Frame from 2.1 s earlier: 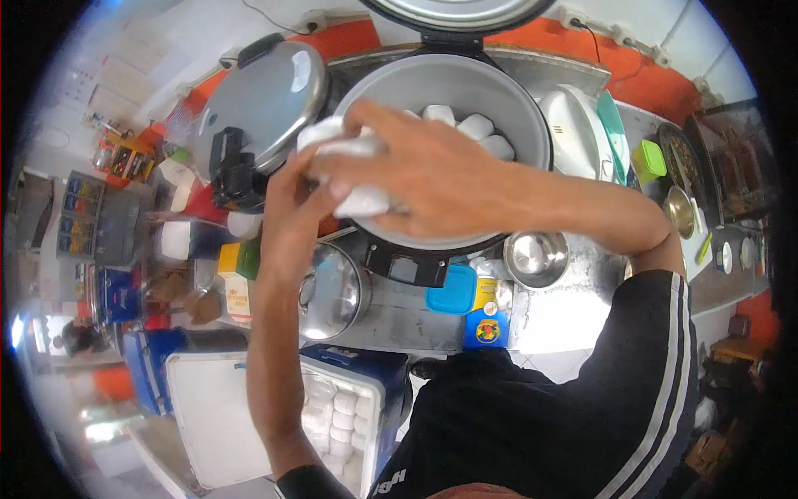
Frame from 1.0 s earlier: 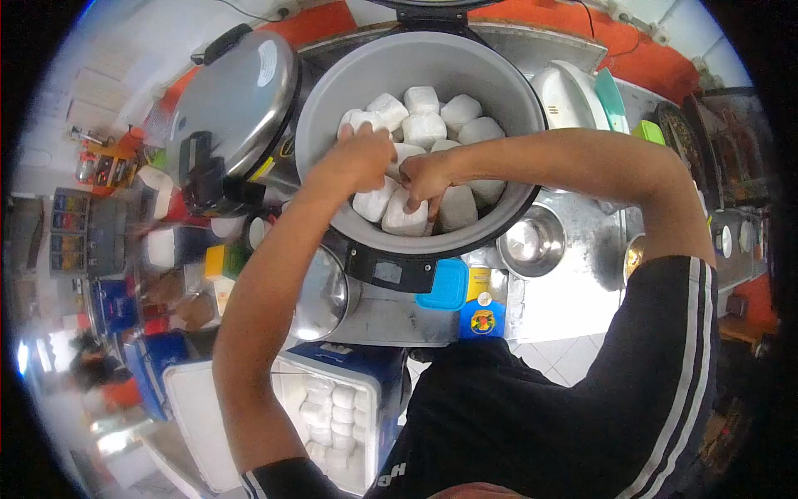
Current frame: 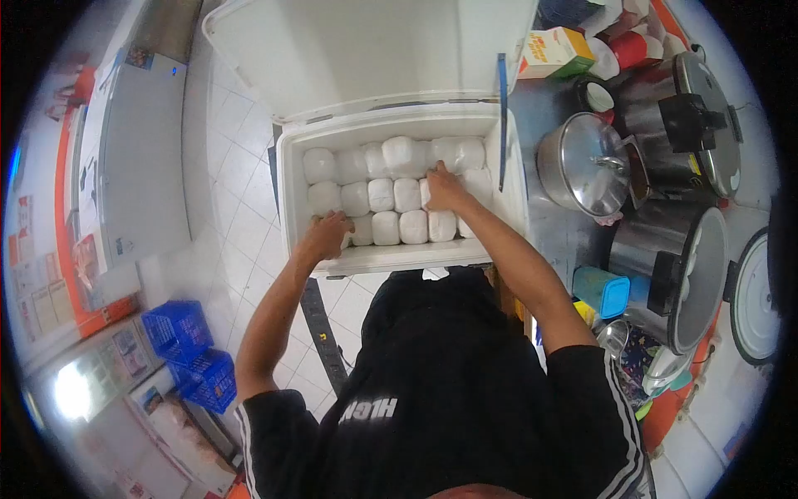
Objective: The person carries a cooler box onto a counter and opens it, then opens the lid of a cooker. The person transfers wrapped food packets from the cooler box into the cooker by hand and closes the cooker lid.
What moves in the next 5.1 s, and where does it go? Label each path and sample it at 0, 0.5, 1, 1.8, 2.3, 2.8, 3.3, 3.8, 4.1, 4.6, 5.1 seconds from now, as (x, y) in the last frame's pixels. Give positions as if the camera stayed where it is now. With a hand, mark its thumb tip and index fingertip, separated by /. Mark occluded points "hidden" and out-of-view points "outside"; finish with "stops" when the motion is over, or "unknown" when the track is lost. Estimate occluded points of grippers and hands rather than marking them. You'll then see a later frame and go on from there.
white wrapped food packet: (431, 192) (436, 191) (417, 226) (664, 271) (674, 307) (671, 319) (664, 315) stops
white wrapped food packet: (399, 153) (399, 153) (410, 156) (431, 168) (596, 249) (622, 258) (677, 288) (722, 305) (689, 303) (677, 302) (677, 310)
white wrapped food packet: (337, 235) (356, 191) (388, 165) (415, 170) (591, 256) (619, 272) (675, 304) (722, 278) (712, 273) (703, 264) (695, 255)
left hand: (338, 245)/(349, 233) (357, 204)/(358, 182) (413, 152)/(404, 146) (415, 174)/(414, 160) (601, 264)/(588, 234) (628, 283)/(618, 238) (674, 318)/(682, 273) (732, 281)/(730, 272) (707, 279)/(714, 280) (696, 259)/(706, 261) (699, 251)/(703, 259)
right hand: (425, 208)/(426, 179) (436, 205)/(434, 177) (430, 245)/(425, 208) (660, 310)/(668, 254) (679, 321)/(668, 301) (675, 329)/(673, 305) (679, 316)/(682, 296) (715, 311)/(736, 296) (686, 308)/(692, 295) (678, 318)/(683, 303) (675, 323)/(680, 307)

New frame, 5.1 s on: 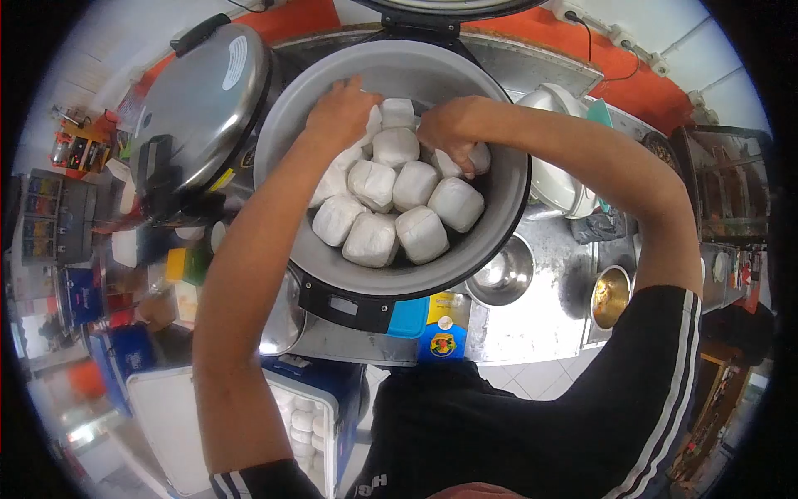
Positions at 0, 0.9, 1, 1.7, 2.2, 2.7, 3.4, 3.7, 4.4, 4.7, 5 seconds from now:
white wrapped food packet: (365, 125) hidden hidden hidden hidden hidden hidden hidden (325, 141) stops
white wrapped food packet: hidden hidden hidden (299, 421) (303, 418) (302, 442) (315, 438) (310, 439) (325, 118) (392, 96) (381, 85)
white wrapped food packet: hidden hidden hidden (297, 465) (284, 466) (286, 460) (289, 458) (288, 450) (281, 439) (291, 432) (310, 416)
white wrapped food packet: hidden hidden hidden (271, 461) (271, 461) (276, 454) (274, 453) (279, 443) (277, 423) (285, 414) (302, 396)
left hand: (357, 119)/(375, 99) (267, 423)/(263, 416) (284, 444)/(275, 438) (304, 467)/(288, 457) (299, 468)/(279, 460) (292, 459)/(278, 454) (299, 456)/(281, 448) (297, 450)/(281, 442) (289, 451)/(268, 428) (300, 443)/(285, 417) (320, 429)/(306, 402)
right hand: (478, 173)/(458, 148) (317, 433)/(293, 415) (295, 439)/(279, 427) (306, 432)/(291, 408) (303, 429)/(296, 403) (302, 451)/(303, 438) (324, 450)/(318, 435) (319, 450)/(312, 437) (299, 164)/(300, 105) (371, 119)/(383, 91) (369, 107)/(385, 65)

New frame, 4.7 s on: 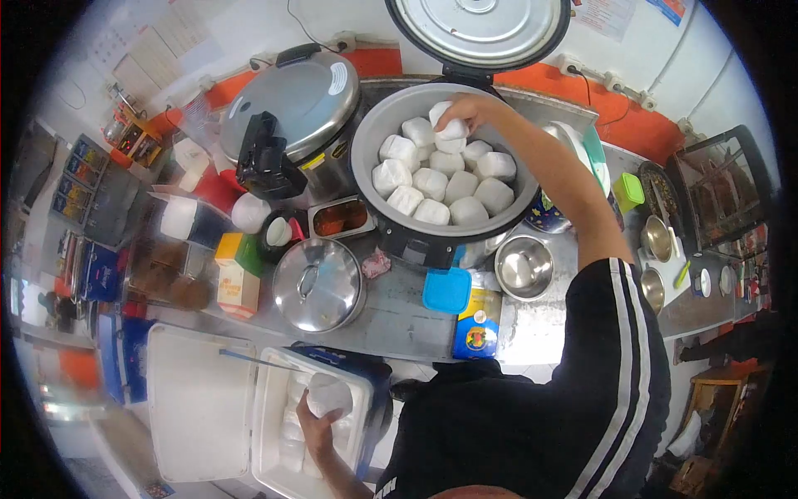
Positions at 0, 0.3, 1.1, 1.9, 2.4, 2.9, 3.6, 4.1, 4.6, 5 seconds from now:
white wrapped food packet: (449, 121) (441, 115) (471, 148) hidden hidden (479, 143) stops
white wrapped food packet: (329, 399) (355, 381) (380, 374) (433, 180) (434, 181) (428, 172) stops
white wrapped food packet: (325, 382) (350, 359) (378, 345) (440, 144) (449, 156) (443, 151) stops
white wrapped food packet: hidden hidden hidden hidden hidden hidden (317, 436) (312, 429) (328, 288) (463, 177)
white wrapped food packet: hidden hidden hidden hidden hidden hidden (307, 472) (314, 455) (336, 455) (334, 454)
white wrapped food packet: hidden hidden hidden hidden hidden hidden (311, 459) (320, 453) (329, 447) (338, 441)
left hand: (337, 412)/(324, 387) (364, 392)/(351, 368) (390, 393)/(376, 349) (440, 173)/(441, 166) (434, 181)/(428, 157) (349, 274)/(343, 265) (322, 474)/(310, 467) (324, 463)/(304, 451) (329, 457)/(328, 445) (335, 448)/(335, 440)
right hand: (438, 131)/(441, 119) (434, 127)/(443, 101) (469, 148)/(461, 139) (444, 158)/(434, 132) (453, 155)/(431, 142) (383, 367)/(382, 361) (322, 450)/(323, 433) (307, 439)/(310, 422) (325, 295)/(319, 256) (460, 173)/(473, 166)

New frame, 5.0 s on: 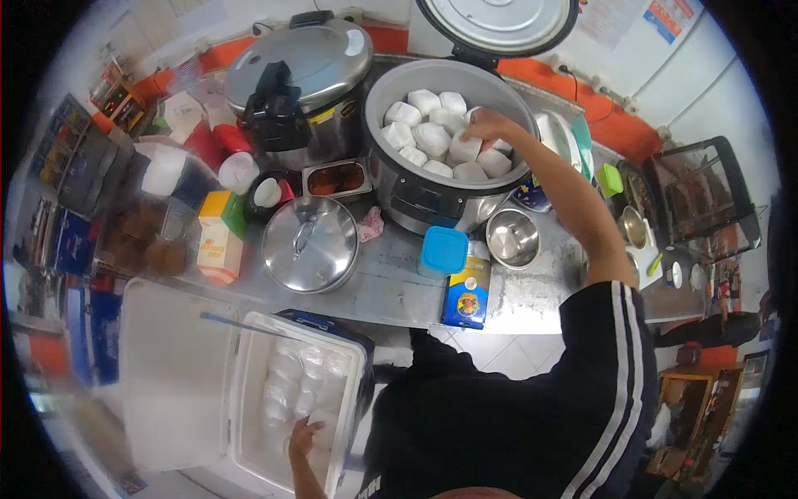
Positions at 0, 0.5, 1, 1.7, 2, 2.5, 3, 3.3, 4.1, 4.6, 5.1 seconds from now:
white wrapped food packet: (319, 432) (309, 433) (336, 264) (448, 167) (443, 166) hidden hidden hidden hidden (443, 164) (443, 164)
white wrapped food packet: (323, 418) (313, 421) (359, 219) (485, 168) (480, 168) hidden hidden hidden (482, 165) stops
white wrapped food packet: hidden hidden hidden hidden hidden hidden (317, 461) (316, 460) (307, 357) (402, 134) (407, 154)
white wrapped food packet: hidden hidden hidden hidden hidden hidden (292, 450) (293, 447) (401, 220) (516, 142) (521, 137)
left hand: (320, 425)/(320, 417) (319, 424)/(317, 417) (326, 271)/(312, 235) (449, 174)/(447, 161) (442, 170)/(451, 157) (294, 421)/(288, 415) (317, 461)/(314, 453) (315, 462)/(311, 451) (320, 377)/(291, 324) (407, 140)/(417, 126) (406, 150)/(423, 145)
right hand: (463, 141)/(474, 137) (450, 123)/(452, 102) (384, 275)/(354, 225) (482, 168)/(473, 155) (481, 166)/(474, 154) (361, 347)/(361, 342) (296, 450)/(300, 440) (297, 453)/(298, 441) (404, 222)/(400, 175) (501, 144)/(479, 129) (504, 162)/(480, 151)

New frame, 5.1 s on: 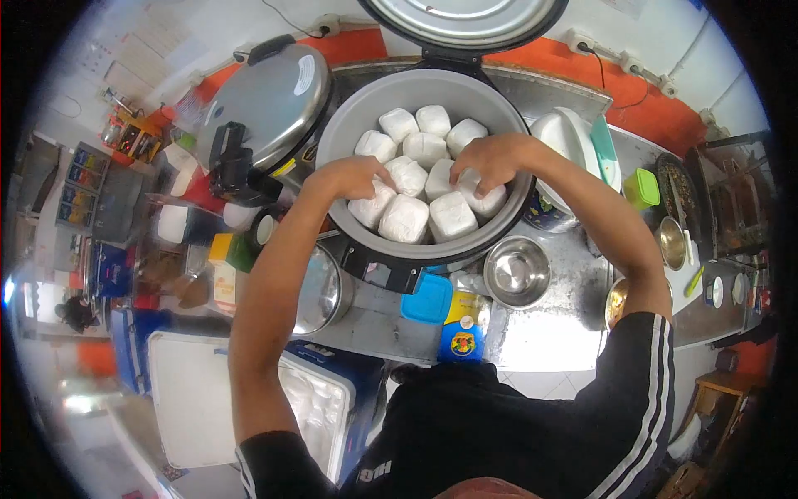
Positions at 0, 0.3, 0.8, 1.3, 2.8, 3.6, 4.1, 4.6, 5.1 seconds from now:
thin translucent plastic sheet: (312, 405) (312, 405) (312, 405) (294, 413) (293, 431) (309, 365) (373, 243) (353, 257) (353, 257)
left hand: (367, 200)/(390, 188) (277, 326)/(279, 301) outside outside (277, 450)/(274, 448) (290, 410)/(276, 390) (310, 435)/(304, 430) (304, 404)/(281, 397) (308, 415)/(289, 407)
right hand: (484, 204)/(456, 190) (436, 279)/(430, 266) (321, 428)/(320, 422) (308, 415)/(306, 406) (290, 437)/(279, 424) (317, 367)/(307, 361) (368, 263)/(359, 243) (314, 387)/(306, 379) (320, 388)/(316, 383)

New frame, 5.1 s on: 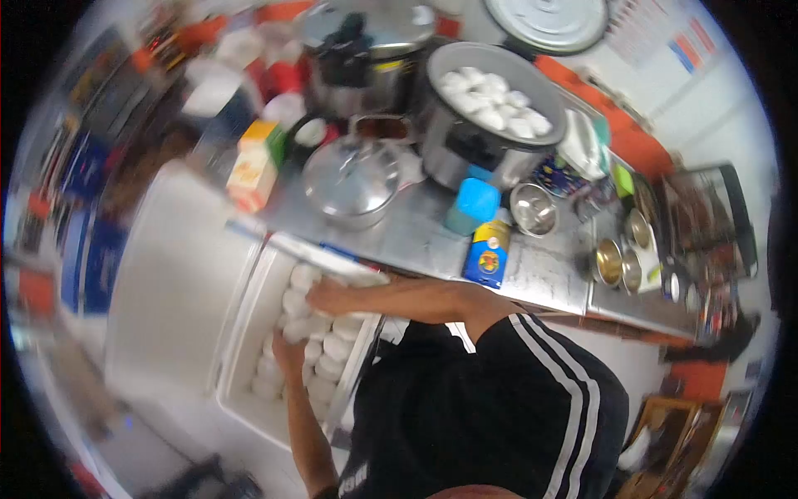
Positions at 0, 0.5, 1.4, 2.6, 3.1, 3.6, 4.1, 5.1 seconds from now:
white wrapped food packet: (299, 327) (368, 128) (448, 92) hidden hidden hidden (456, 79) (456, 79)
white wrapped food packet: (329, 297) (536, 80) (535, 107) hidden hidden (537, 108) stops
white wrapped food packet: (295, 303) (295, 303) hidden (292, 306) (300, 322) (466, 76) (474, 59) (544, 51)
white wrapped food packet: hidden hidden hidden (276, 348) (282, 354) (280, 366) (289, 367) (487, 79)
left hand: (307, 339)/(285, 326) (377, 139)/(356, 110) (459, 79)/(460, 86) (285, 354)/(263, 340) (293, 358)/(265, 349) (288, 367)/(263, 362) (304, 361)/(277, 356) (493, 60)/(485, 59)
right hand: (325, 308)/(321, 301) (530, 85)/(533, 57) (537, 119)/(515, 106) (294, 310)/(284, 305) (309, 331)/(287, 315) (463, 83)/(473, 58) (474, 62)/(490, 45) (513, 90)/(510, 51)

